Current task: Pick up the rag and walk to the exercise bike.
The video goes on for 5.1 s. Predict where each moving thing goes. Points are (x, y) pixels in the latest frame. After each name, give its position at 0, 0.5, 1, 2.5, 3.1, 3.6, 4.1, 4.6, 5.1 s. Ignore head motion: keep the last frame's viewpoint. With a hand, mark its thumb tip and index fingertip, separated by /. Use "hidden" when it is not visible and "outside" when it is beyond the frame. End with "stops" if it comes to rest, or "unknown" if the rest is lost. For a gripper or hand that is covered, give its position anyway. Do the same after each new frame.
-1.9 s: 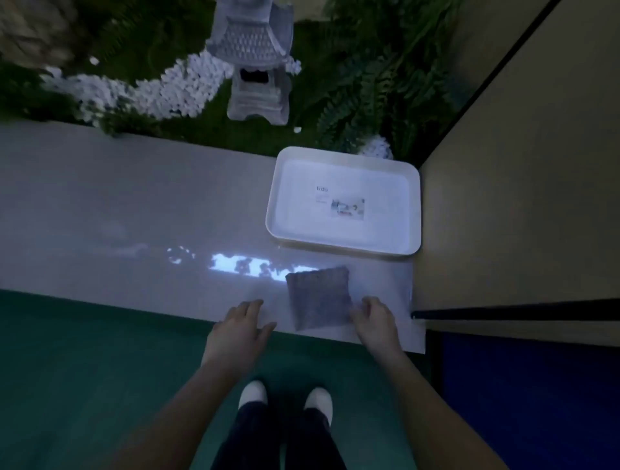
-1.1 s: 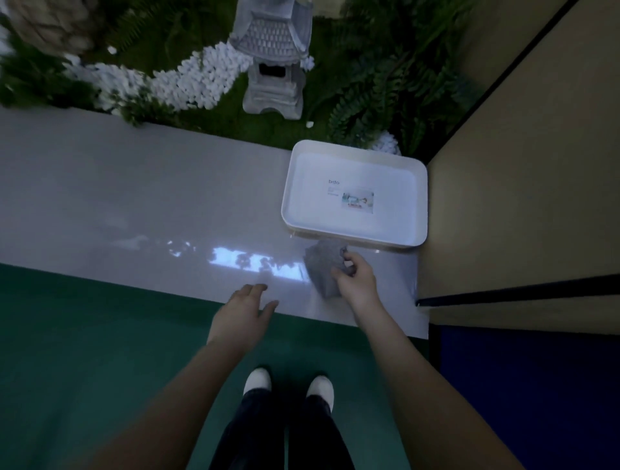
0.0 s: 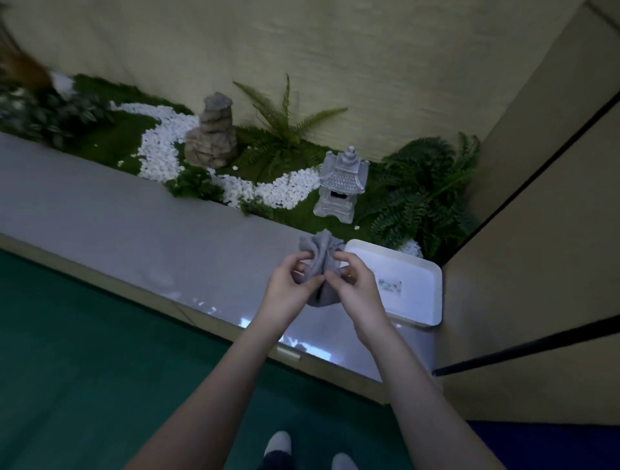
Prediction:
gray rag: (323, 266) (348, 311) outside hidden hidden hidden hidden hidden hidden
left hand: (322, 273)/(314, 254) (362, 337)/(344, 302) outside unknown
right hand: (326, 270)/(326, 255) (344, 302)/(341, 290) outside unknown

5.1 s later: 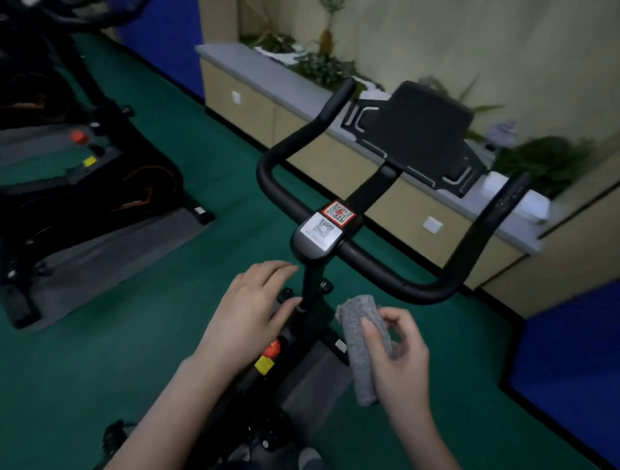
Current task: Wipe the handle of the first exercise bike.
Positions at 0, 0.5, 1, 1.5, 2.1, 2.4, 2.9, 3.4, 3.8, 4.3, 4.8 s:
gray rag: (362, 347) (357, 234) (392, 264) (369, 250) (395, 268) (378, 279) (329, 303) (329, 283) (336, 292) (361, 311) (386, 313)
left hand: (299, 299)/(295, 268) (328, 256)/(331, 223) (333, 266)/(340, 230) (332, 263)/(340, 229) (332, 264)/(342, 229) (328, 264)/(341, 229) (322, 252)/(340, 229) (320, 255)/(340, 229) (350, 254)/(360, 234) (359, 266)/(363, 247) (360, 266)/(363, 246)
right hand: (363, 322)/(368, 320) (354, 232)/(362, 224) (393, 267)/(402, 253) (363, 227)/(359, 228) (398, 267)/(407, 259) (380, 277)/(395, 271) (339, 293)/(355, 287) (338, 273)/(343, 268) (343, 277)/(345, 273) (380, 302)/(386, 302) (408, 303)/(416, 299)

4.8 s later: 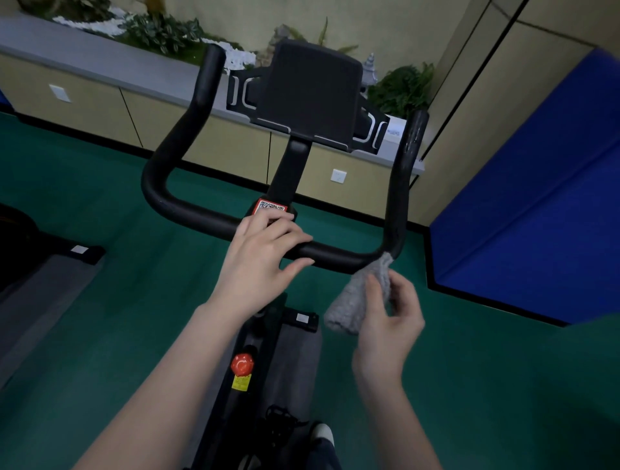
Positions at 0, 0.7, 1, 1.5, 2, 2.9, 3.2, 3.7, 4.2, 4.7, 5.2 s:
gray rag: (356, 296) (379, 258) (368, 253) (389, 252) (379, 264) (371, 290) (351, 305) (388, 290) (395, 227) (390, 221) (386, 230)
left hand: (312, 260)/(308, 237) (310, 260)/(307, 237) (310, 259)/(307, 237) (310, 260)/(306, 238) (310, 260)/(307, 239) (313, 257)/(306, 238) (316, 261)/(307, 239) (378, 267)/(359, 250) (382, 267)/(364, 255) stops
right hand: (372, 278)/(377, 270) (358, 236)/(357, 234) (339, 238)/(338, 239) (357, 242)/(354, 245) (386, 258)/(388, 240) (383, 274)/(379, 264) (361, 282)/(353, 274) (397, 270)/(391, 265) (391, 231)/(382, 223) (373, 224)/(368, 229) (369, 233)/(365, 236)

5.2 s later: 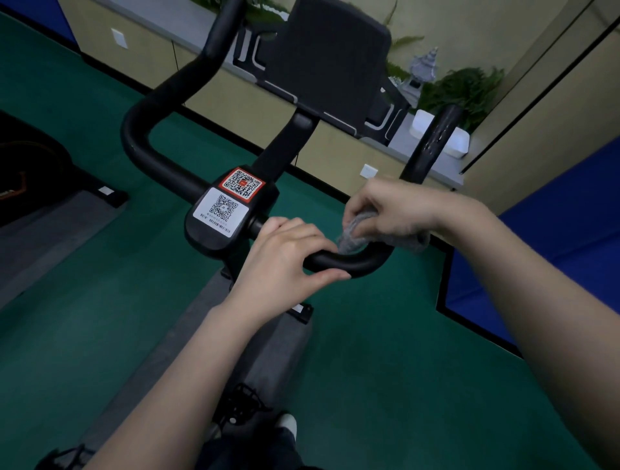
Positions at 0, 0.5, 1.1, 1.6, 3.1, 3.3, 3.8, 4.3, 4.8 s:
gray rag: (373, 234) (399, 231) (393, 252) (371, 275) (390, 188) (378, 202) (380, 194) (418, 189) (416, 226)
left hand: (353, 273)/(339, 257) (357, 274)/(340, 256) (359, 274)/(341, 255) (359, 270)/(342, 256) (397, 247)/(375, 224) (396, 248)/(375, 221) (398, 247)/(377, 218) (403, 249)/(379, 222) (409, 246)/(386, 222)
right hand: (353, 232)/(347, 234) (405, 222)/(405, 209) (405, 242)/(409, 236) (384, 252)/(381, 248) (375, 191)/(370, 188) (364, 209)/(360, 211) (371, 194)/(367, 197) (414, 189)/(413, 175) (408, 224)/(426, 204)

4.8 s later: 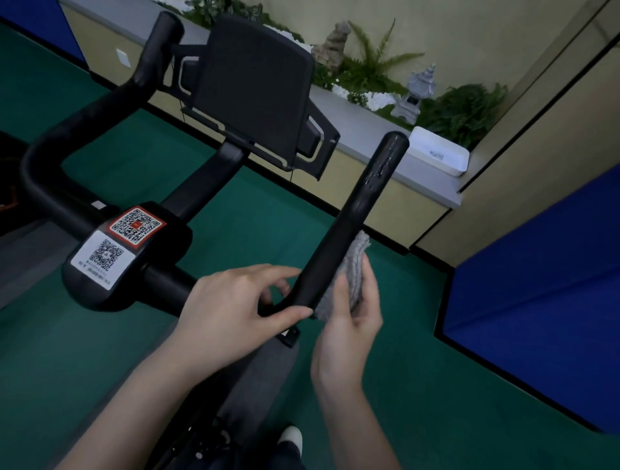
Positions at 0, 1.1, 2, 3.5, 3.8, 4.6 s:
gray rag: (348, 275) (342, 283) (400, 190) (380, 187) (373, 174) (351, 182)
left hand: (316, 309)/(309, 271) (328, 269)/(316, 237) (342, 248)/(339, 222) (345, 248)/(336, 219) stops
right hand: (339, 272)/(360, 249) (338, 278)/(346, 257) (389, 188)/(409, 172) (366, 189)/(371, 174) (355, 179)/(357, 170) (332, 191)/(337, 188)

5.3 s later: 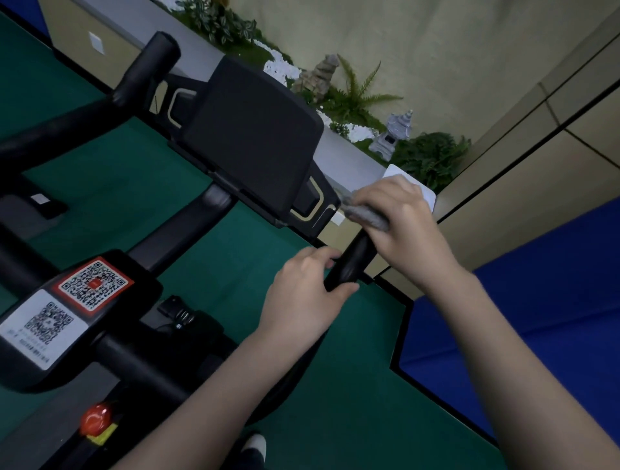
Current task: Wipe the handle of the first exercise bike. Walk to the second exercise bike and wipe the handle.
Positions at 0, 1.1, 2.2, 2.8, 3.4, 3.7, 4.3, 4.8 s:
gray rag: (366, 215) (381, 257) (356, 305) (376, 294) (400, 337) (446, 359) (578, 448) (545, 370)
left hand: (360, 282)/(344, 252) (352, 285)/(348, 254) (346, 299)/(336, 266) (344, 304)/(335, 269) (357, 298)/(344, 263) (423, 338)/(413, 304) (482, 400)/(466, 361) (463, 345)/(447, 314)
right hand: (353, 215)/(351, 208) (393, 236)/(382, 221) (346, 297)/(339, 271) (363, 293)/(370, 276) (383, 338)/(391, 320) (433, 359)/(438, 344) (565, 445)/(568, 431) (537, 369)/(539, 359)

